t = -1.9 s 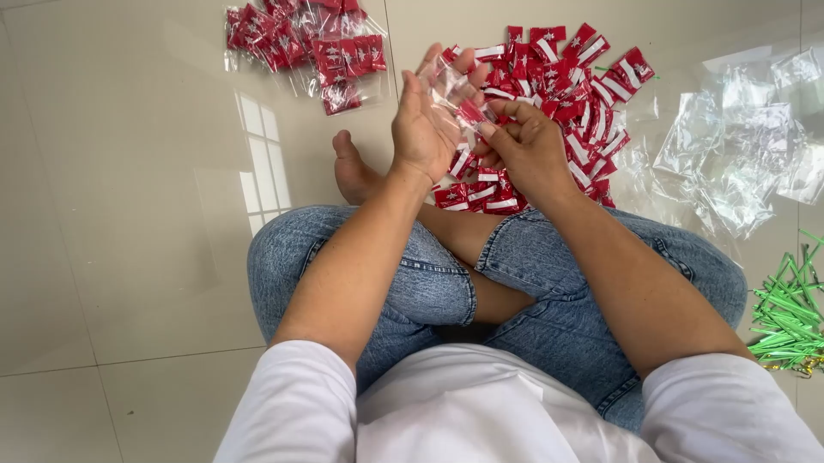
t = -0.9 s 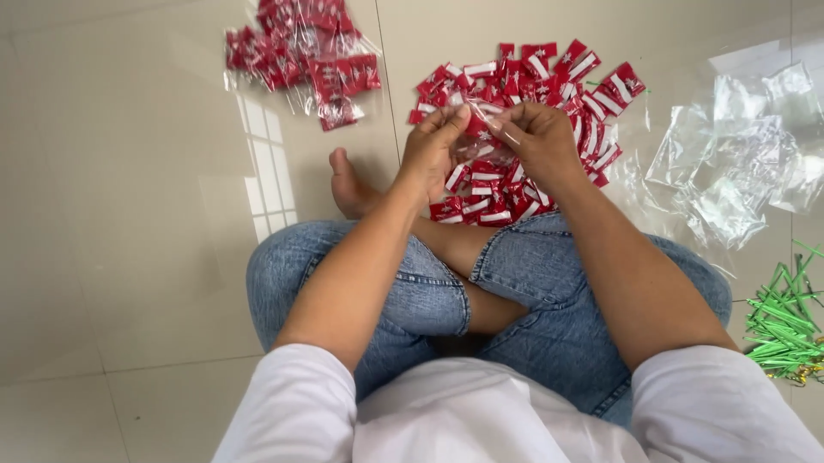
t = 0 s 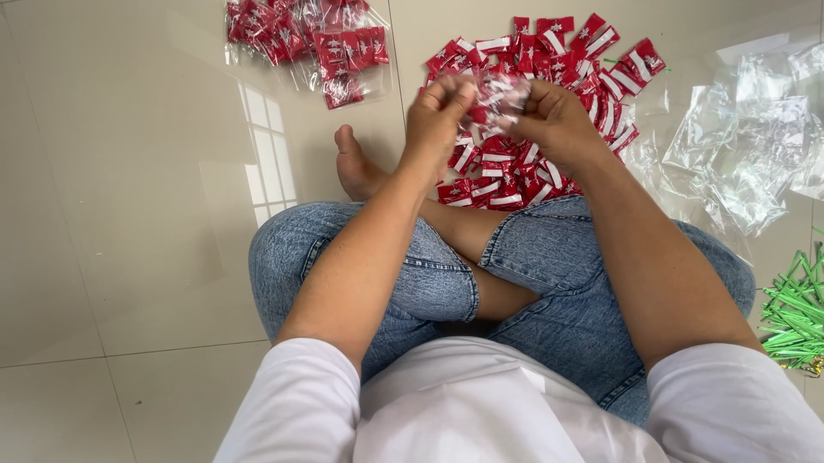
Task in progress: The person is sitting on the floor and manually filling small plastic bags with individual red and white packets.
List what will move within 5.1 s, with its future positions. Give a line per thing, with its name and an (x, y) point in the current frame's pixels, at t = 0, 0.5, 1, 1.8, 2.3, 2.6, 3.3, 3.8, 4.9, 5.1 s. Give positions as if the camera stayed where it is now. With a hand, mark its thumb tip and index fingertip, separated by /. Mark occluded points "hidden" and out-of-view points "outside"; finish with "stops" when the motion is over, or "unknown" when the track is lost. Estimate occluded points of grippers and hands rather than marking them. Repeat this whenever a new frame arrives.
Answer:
clear plastic bag: (489, 100) (438, 75) (459, 72) (461, 77) (467, 75) (468, 73) (493, 99) (497, 108) (472, 81) (473, 82)
red and white packet: (476, 112) (433, 86) (448, 82) (451, 90) (455, 94) (456, 93) (483, 115) (488, 123) (457, 101) (457, 104)
red and white packet: hidden hidden (533, 112) (575, 58) (539, 65) (539, 70) (500, 85) (497, 96) (457, 80) (458, 83)
left hand: (469, 91)/(475, 84) (424, 73)/(423, 68) (430, 67)/(432, 63) (435, 74)/(438, 63) (443, 74)/(449, 69) (443, 75)/(446, 69) (474, 91)/(478, 77) (482, 96)/(488, 89) (442, 76)/(449, 70) (444, 80)/(446, 68)
right hand: (504, 130)/(499, 101) (474, 179)/(476, 140) (539, 110)/(542, 108) (567, 70)/(566, 58) (540, 82)/(540, 58) (537, 83)/(543, 65) (519, 106)/(524, 94) (513, 109)/(515, 101) (490, 166)/(474, 138) (511, 154)/(502, 138)

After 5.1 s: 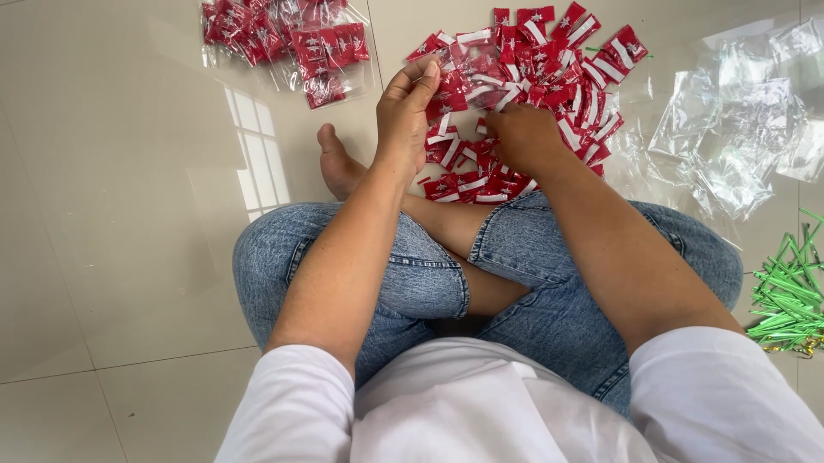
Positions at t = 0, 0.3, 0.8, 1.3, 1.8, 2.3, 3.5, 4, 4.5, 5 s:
clear plastic bag: (462, 75) (461, 76) (461, 76) (466, 76) (478, 84) (484, 85) (488, 111) stops
red and white packet: (447, 98) (445, 98) (444, 100) (448, 101) (456, 108) (463, 110) (472, 130) stops
red and white packet: (447, 76) (444, 76) (444, 77) (448, 79) (459, 87) (466, 90) (477, 112) stops
red and white packet: hidden (511, 88) (532, 63) (522, 58) (508, 65) (504, 65) (492, 93) (488, 94) (484, 89) (475, 94)
left hand: (433, 73)/(434, 61) (430, 73)/(431, 62) (430, 73)/(432, 65) (435, 75)/(437, 66) (447, 79)/(449, 64) (454, 81)/(455, 68) (476, 99)/(479, 93) (475, 98)/(478, 95) (474, 98)/(474, 78) (480, 102)/(481, 81)
right hand: (504, 147)/(494, 131) (510, 99)/(524, 91) (532, 77)/(539, 53) (524, 72)/(525, 56) (520, 69)/(523, 50) (526, 67)/(529, 58) (498, 95)/(508, 97) (489, 96)/(501, 105) (489, 105)/(497, 103) (486, 107)/(494, 103)

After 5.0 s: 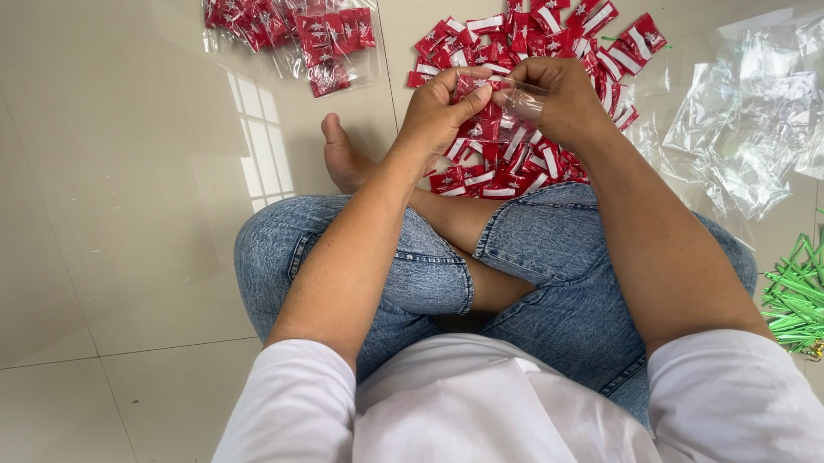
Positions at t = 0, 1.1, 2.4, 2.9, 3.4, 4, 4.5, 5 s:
clear plastic bag: (496, 105) (480, 90) (305, 10) stops
red and white packet: (479, 126) (466, 108) hidden hidden hidden hidden hidden hidden
red and white packet: (483, 108) (451, 76) hidden hidden hidden hidden hidden hidden
red and white packet: hidden hidden hidden hidden hidden (617, 175) (615, 193) (615, 193)
left hand: (487, 94)/(489, 73) (465, 78)/(465, 58) (369, 49)/(325, 25) (409, 69)/(402, 41) (414, 63)/(416, 43) (413, 64)/(415, 46) (420, 69)/(421, 51) (480, 102)/(489, 78)
right hand: (494, 100)/(502, 95) (498, 98)/(495, 96) (501, 186)/(494, 177) (518, 143)/(519, 135) (658, 124)/(751, 102) (639, 173)/(676, 168) (720, 144)/(743, 158) (563, 61)/(557, 50)

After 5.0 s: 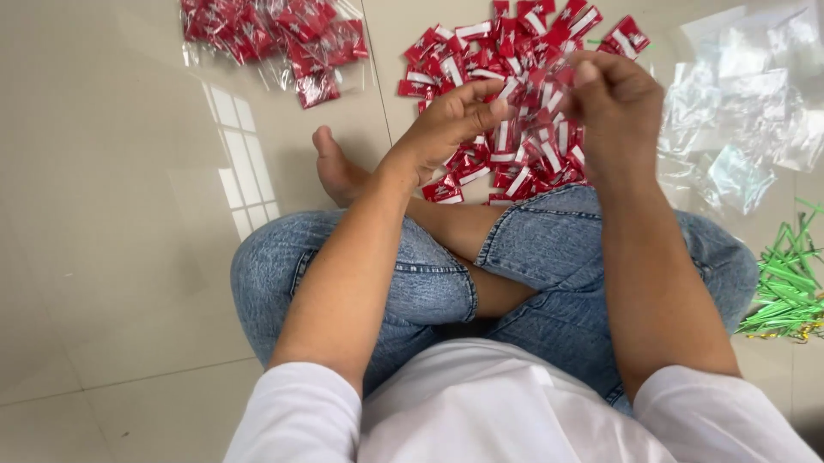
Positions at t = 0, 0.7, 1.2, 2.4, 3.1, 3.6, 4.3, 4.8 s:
clear plastic bag: (541, 103) (499, 122) (443, 86) (489, 97) (482, 134) (480, 138) (480, 129) (476, 96)
left hand: (501, 111)/(503, 87) (488, 116)/(481, 115) (434, 78)/(433, 83) (462, 103)/(446, 98) (460, 126)/(461, 121) (468, 134)/(468, 127) (463, 126)/(468, 127) (454, 99)/(448, 82)
right hand: (581, 69)/(575, 59) (521, 97)/(525, 78) (484, 156)/(465, 124) (512, 109)/(528, 82) (508, 123)/(515, 106) (505, 119)/(511, 105) (501, 116)/(500, 110) (507, 103)/(496, 95)

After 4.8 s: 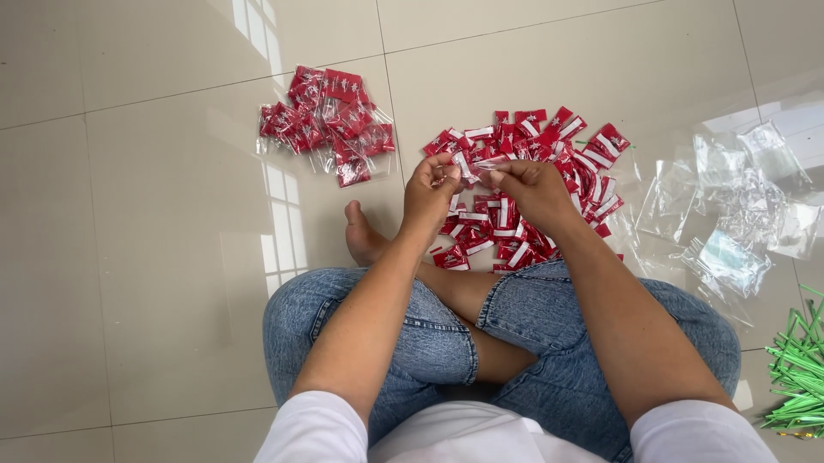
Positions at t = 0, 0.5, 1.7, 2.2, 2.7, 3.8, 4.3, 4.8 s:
clear plastic bag: (474, 171) (458, 180) (423, 178) (425, 172) (420, 166) (465, 160) (482, 166) (491, 168)
red and white packet: hidden hidden (549, 151) (548, 146) (479, 172) (478, 158) (478, 167) (481, 167)
left hand: (455, 173)/(451, 159) (431, 146)/(432, 162) (396, 154)/(403, 161) (401, 143)/(410, 146) (387, 140)/(399, 135) (447, 154)/(440, 125) (463, 163)/(461, 155) (478, 167)/(479, 157)
right hand: (499, 177)/(489, 171) (453, 237)/(449, 193) (539, 183)/(538, 172) (535, 164)/(534, 131) (480, 185)/(471, 189) (494, 167)/(494, 159) (492, 172)/(492, 168) (493, 178)/(495, 181)

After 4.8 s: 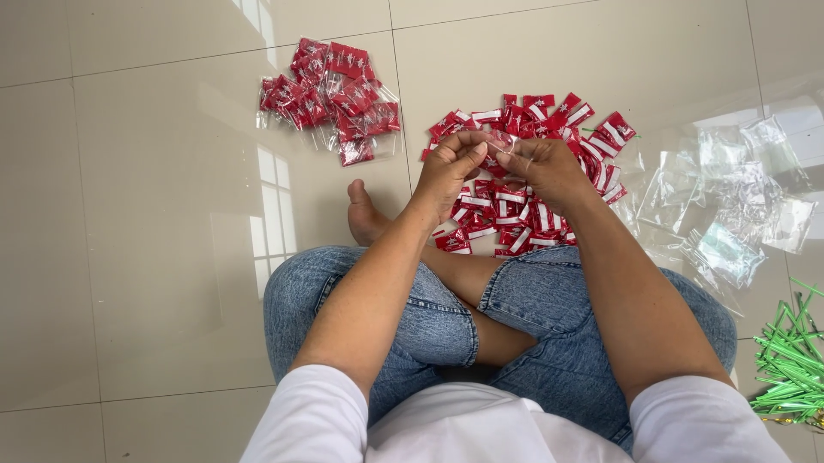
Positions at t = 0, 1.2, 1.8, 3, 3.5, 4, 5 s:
clear plastic bag: (500, 148) (465, 138) (470, 129) (480, 144) (489, 154) (497, 165) (465, 143)
red and white packet: (489, 147) (458, 144) (461, 145) (472, 158) (482, 167) (485, 178) (456, 154)
red and white packet: hidden (539, 159) (525, 125) (487, 138) (491, 150) (490, 159) (446, 137)
left hand: (487, 146)/(487, 136) (450, 135)/(452, 137) (445, 132)/(449, 129) (464, 142)/(462, 143) (475, 151)/(468, 150) (487, 164)/(482, 160) (456, 141)/(450, 138)
right hand: (501, 158)/(502, 161) (538, 170)/(545, 160) (526, 134)/(530, 120) (515, 151)/(501, 148) (514, 156)/(513, 131) (499, 175)/(506, 160) (532, 188)/(530, 175)

